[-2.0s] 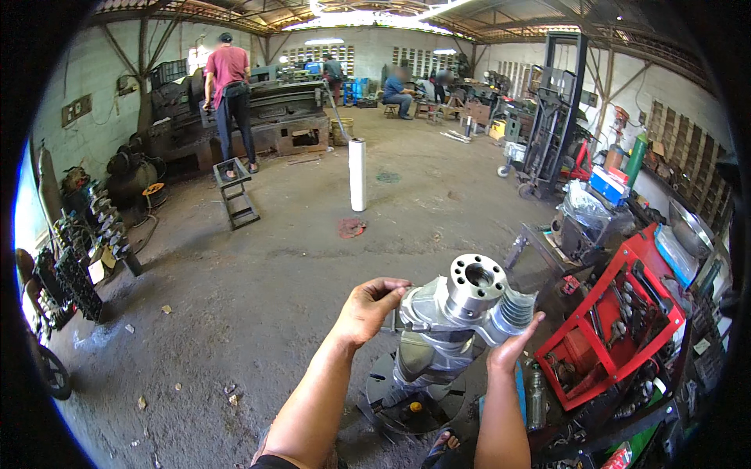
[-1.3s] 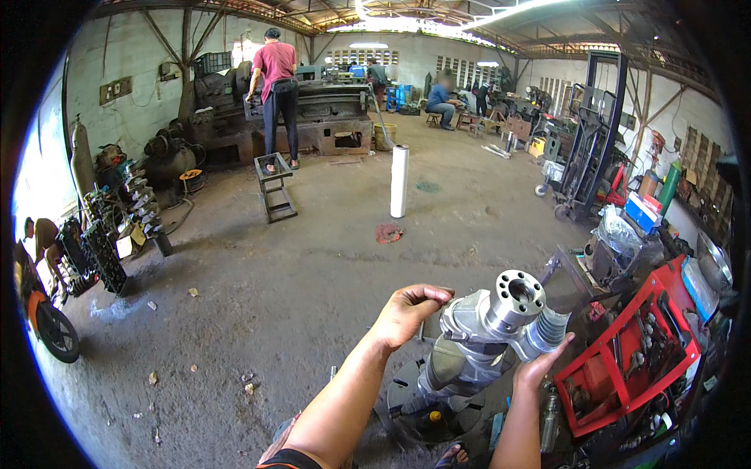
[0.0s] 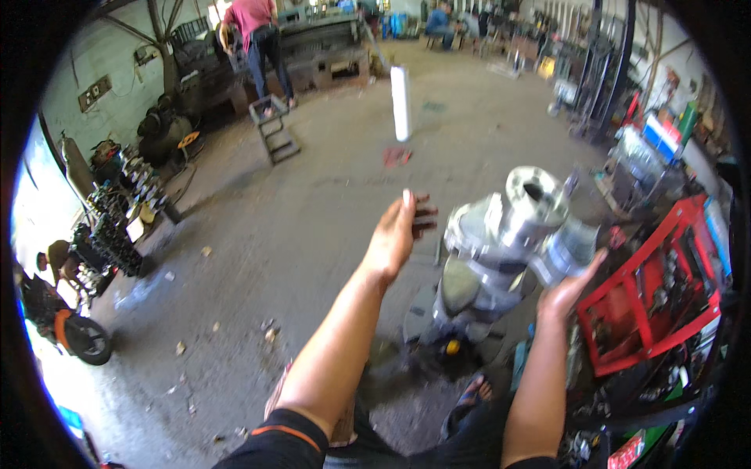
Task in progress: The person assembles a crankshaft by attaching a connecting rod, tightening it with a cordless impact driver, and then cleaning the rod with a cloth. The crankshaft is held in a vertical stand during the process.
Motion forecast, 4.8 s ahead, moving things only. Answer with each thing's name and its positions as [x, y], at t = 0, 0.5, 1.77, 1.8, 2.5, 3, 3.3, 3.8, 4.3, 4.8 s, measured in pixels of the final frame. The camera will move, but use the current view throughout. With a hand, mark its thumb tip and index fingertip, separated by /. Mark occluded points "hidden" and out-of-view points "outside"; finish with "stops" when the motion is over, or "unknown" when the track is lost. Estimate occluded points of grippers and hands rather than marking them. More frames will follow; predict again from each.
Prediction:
yellow and black cordless impact driver: hidden [354, 352] [237, 326] [233, 331] [278, 334] [311, 273] [326, 290] [339, 285] [340, 283] [350, 286]
long steel socket: [347, 310] [347, 310] [154, 229] [142, 235] [194, 139] [380, 192] [412, 249] [428, 252] stops
left hand: [406, 193]/[426, 200] [373, 283]/[353, 280] [226, 424]/[174, 343] [217, 432]/[160, 345] [223, 405]/[266, 320] [294, 277]/[319, 236] [323, 288]/[342, 254] [339, 279]/[357, 247] [350, 276]/[363, 247] [361, 280]/[374, 257]
right hand: [606, 257]/[585, 235] [620, 254]/[584, 231] [336, 389]/[374, 316] [342, 395]/[389, 314] [437, 430]/[434, 336] [593, 343]/[624, 300] [604, 258]/[597, 241] [589, 260]/[584, 236] [603, 260]/[585, 232] [608, 261]/[586, 231]

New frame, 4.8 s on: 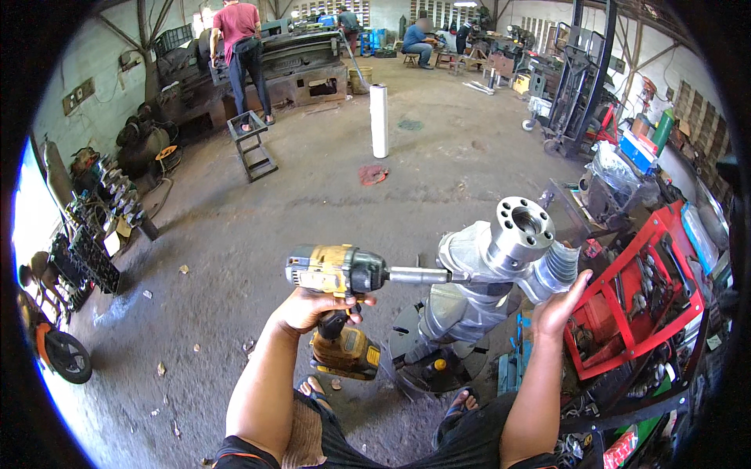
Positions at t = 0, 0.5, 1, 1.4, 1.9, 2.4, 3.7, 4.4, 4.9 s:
yellow and black cordless impact driver: [336, 308] [338, 311] [336, 316] [327, 306] [342, 290] [350, 300] [282, 281] [290, 295] [286, 293]
long steel socket: [419, 276] [424, 274] [424, 274] [403, 246] [425, 242] [430, 241] [443, 221] hidden hidden
steel connecting rod with bolted cap: [520, 279] [519, 277] [519, 277] [523, 278] [533, 282] [535, 280] [515, 294] [454, 315] [408, 256]
left hand: [352, 304]/[363, 281] [358, 301]/[358, 290] [348, 302]/[359, 283] [331, 289]/[345, 267] [354, 280]/[362, 260] [364, 271]/[371, 266] [265, 241]/[277, 238] [286, 264]/[293, 256] [288, 265]/[289, 258]
right hand: [589, 274]/[567, 246] [592, 276]/[566, 246] [593, 279]/[565, 246] [595, 273]/[564, 243] [597, 273]/[567, 240] [599, 275]/[568, 241] [613, 294]/[569, 299] [450, 381]/[450, 334] [342, 347]/[368, 276]

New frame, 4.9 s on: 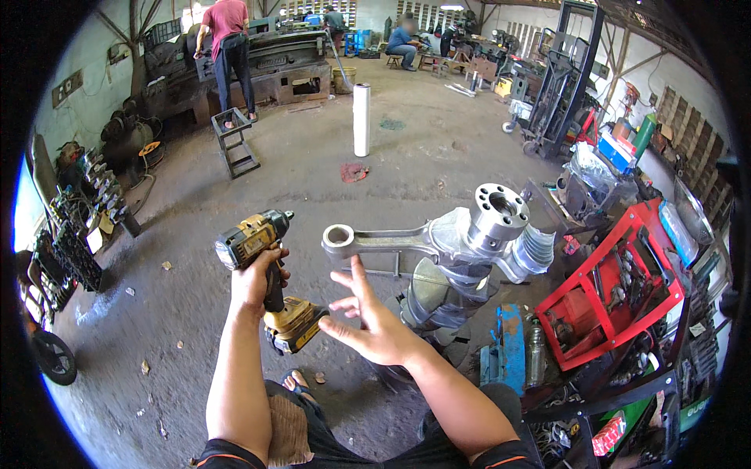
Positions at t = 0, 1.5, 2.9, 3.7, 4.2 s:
yellow and black cordless impact driver: [272, 281] [361, 394] [370, 399] stops
long steel socket: hidden hidden [540, 295] [532, 298] [522, 313]
steel connecting rod with bolted cap: [393, 240] [399, 231] [413, 210] [494, 261] [499, 260]
left hand: [277, 251]/[277, 246] [368, 334]/[357, 313] [387, 240]/[379, 210] [417, 238]/[407, 227] [437, 260]/[412, 225]
right hand: [331, 328]/[355, 260] [364, 410]/[374, 382] [552, 281]/[540, 273] [555, 277]/[539, 276] [524, 293]/[514, 295]

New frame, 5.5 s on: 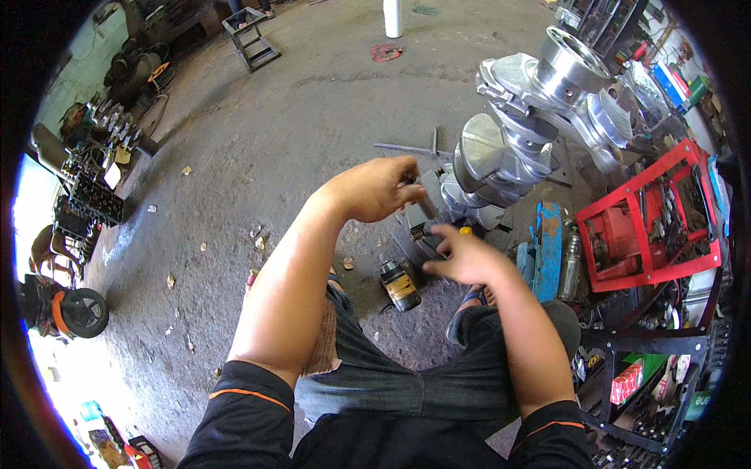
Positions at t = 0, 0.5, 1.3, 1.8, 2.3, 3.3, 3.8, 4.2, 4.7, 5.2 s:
yellow and black cordless impact driver: [399, 286] [392, 280] [387, 283] stops
long steel socket: [424, 203] [375, 250] [367, 262] [369, 263] [366, 262] [375, 261] [353, 264] [363, 264] [367, 273] [362, 276]
left hand: [419, 197]/[410, 186] [370, 239]/[366, 233] [360, 246]/[352, 256] [361, 269]/[360, 255] [354, 268]/[353, 257] [363, 263]/[362, 261] [333, 266]/[341, 260] [345, 267]/[352, 257] [344, 277]/[344, 276] [350, 285]/[355, 273]
right hand: [427, 270]/[437, 236] [388, 300]/[404, 275] [389, 305]/[397, 277] [389, 303]/[397, 278] [389, 302]/[397, 278] [387, 302]/[396, 277] [388, 303]/[396, 276] [390, 305]/[397, 279] [393, 303]/[396, 280] [390, 295]/[391, 280]

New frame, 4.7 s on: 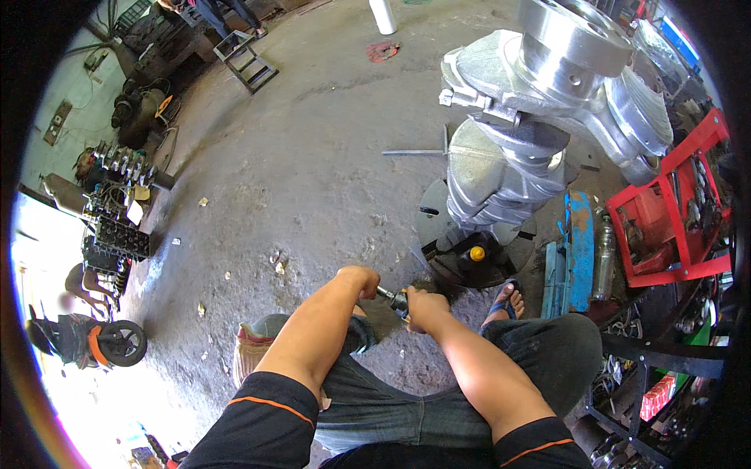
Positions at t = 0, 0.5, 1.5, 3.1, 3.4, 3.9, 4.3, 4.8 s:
small dark bottle with yellow cap: [474, 258] [474, 258] [474, 258] [380, 249] [384, 258] [389, 270] stops
left hand: [361, 299]/[362, 298] [368, 307]/[374, 293] [369, 299]/[377, 291] [384, 253]/[370, 250] [365, 268]/[355, 249] [327, 218]/[314, 199] [283, 217]/[273, 194] [225, 315]/[220, 299]
right hand: [412, 325]/[414, 299] [409, 316]/[409, 299] [406, 312]/[406, 298] [393, 398]/[394, 355] outside/[549, 424] [528, 416]/[534, 417] [506, 417]/[518, 419] [515, 407]/[534, 406]

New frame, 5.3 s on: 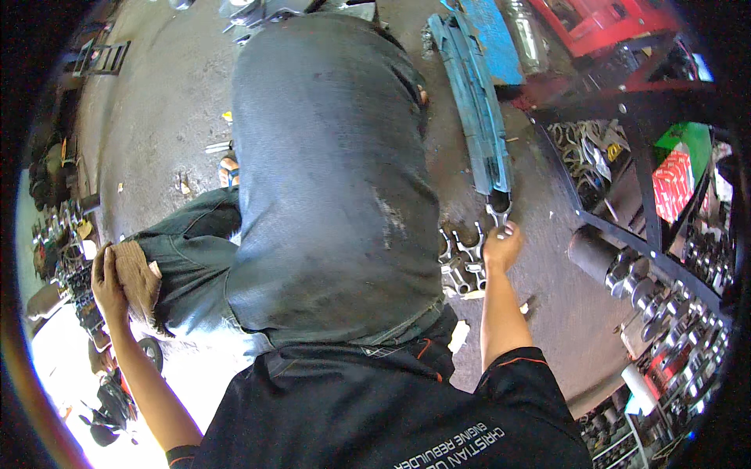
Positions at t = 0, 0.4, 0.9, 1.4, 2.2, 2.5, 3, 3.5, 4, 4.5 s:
steel connecting rod with loose cap: [451, 263] [445, 259] [445, 254] [447, 252] [452, 251] [456, 248] [463, 244] [471, 238] [633, 161] hidden
left hand: [106, 253]/[108, 245] [105, 249]/[106, 241] [110, 256]/[108, 248] [109, 254]/[110, 248] [110, 254]/[111, 248] [108, 247]/[111, 241] [112, 258]/[114, 253] [108, 229]/[111, 221] [117, 209]/[119, 199] [115, 328]/[87, 191]
right hand: [493, 231]/[506, 226] [436, 270]/[453, 254] [433, 269]/[456, 252] [432, 256]/[458, 252] [443, 263]/[457, 253] [447, 266]/[455, 253] [436, 258]/[457, 250] [450, 245]/[473, 240] [615, 154]/[620, 128] unknown

